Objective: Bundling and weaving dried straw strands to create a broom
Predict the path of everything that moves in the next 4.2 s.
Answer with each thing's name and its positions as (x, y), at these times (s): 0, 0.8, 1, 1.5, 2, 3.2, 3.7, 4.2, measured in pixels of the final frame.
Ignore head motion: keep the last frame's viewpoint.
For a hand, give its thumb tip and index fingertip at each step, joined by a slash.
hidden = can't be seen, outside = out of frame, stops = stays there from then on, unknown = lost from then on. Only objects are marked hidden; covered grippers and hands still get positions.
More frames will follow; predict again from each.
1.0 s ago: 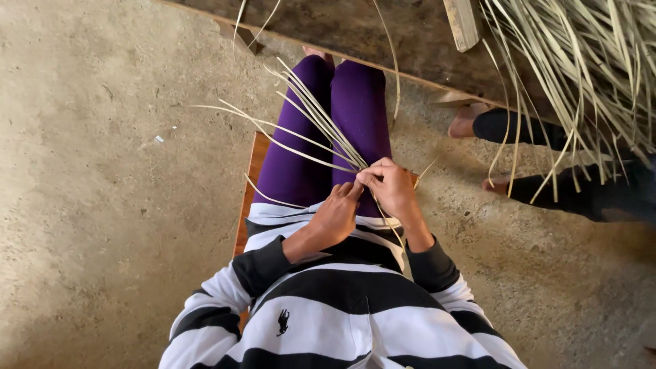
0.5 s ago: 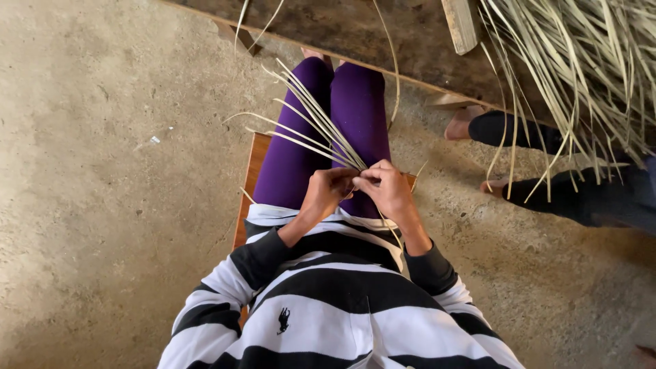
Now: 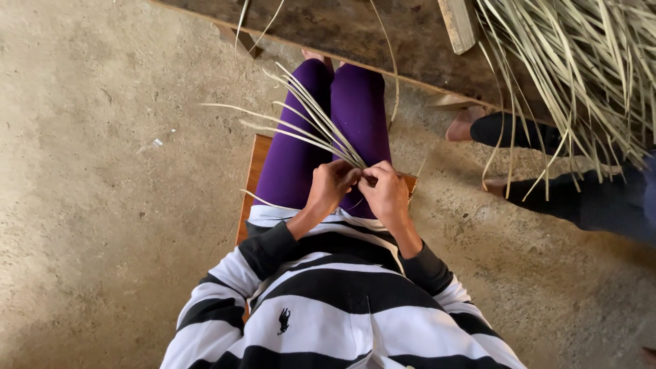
folded straw strand: (260, 31) (260, 31) (260, 31) (260, 31) (260, 31) outside (380, 39) (362, 33)
left hand: (359, 171)/(358, 174) (364, 167)/(357, 172) (365, 168)/(356, 174) (358, 170)/(353, 175) (367, 171)/(356, 176) (275, 65)/(258, 39) (347, 123)/(349, 120) (336, 130)/(330, 114)
right hand: (362, 179)/(362, 174) (370, 177)/(369, 176) (383, 187)/(382, 185) (468, 274)/(470, 275) (514, 299)/(512, 301) (392, 146)/(390, 144) (347, 101)/(346, 106) (327, 114)/(330, 112)

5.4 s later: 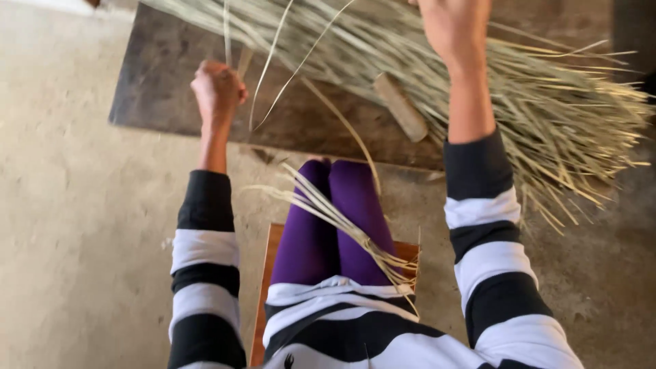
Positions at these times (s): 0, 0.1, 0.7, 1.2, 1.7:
folded straw strand: (232, 41) (244, 59) (253, 52) stops
folded straw strand: (287, 62) (287, 62) (341, 82) (385, 98) (396, 88)
left hand: (227, 79)/(233, 79) (235, 89)/(231, 80) (306, 149)/(302, 151) (353, 183)/(345, 182) (365, 181)/(360, 177)

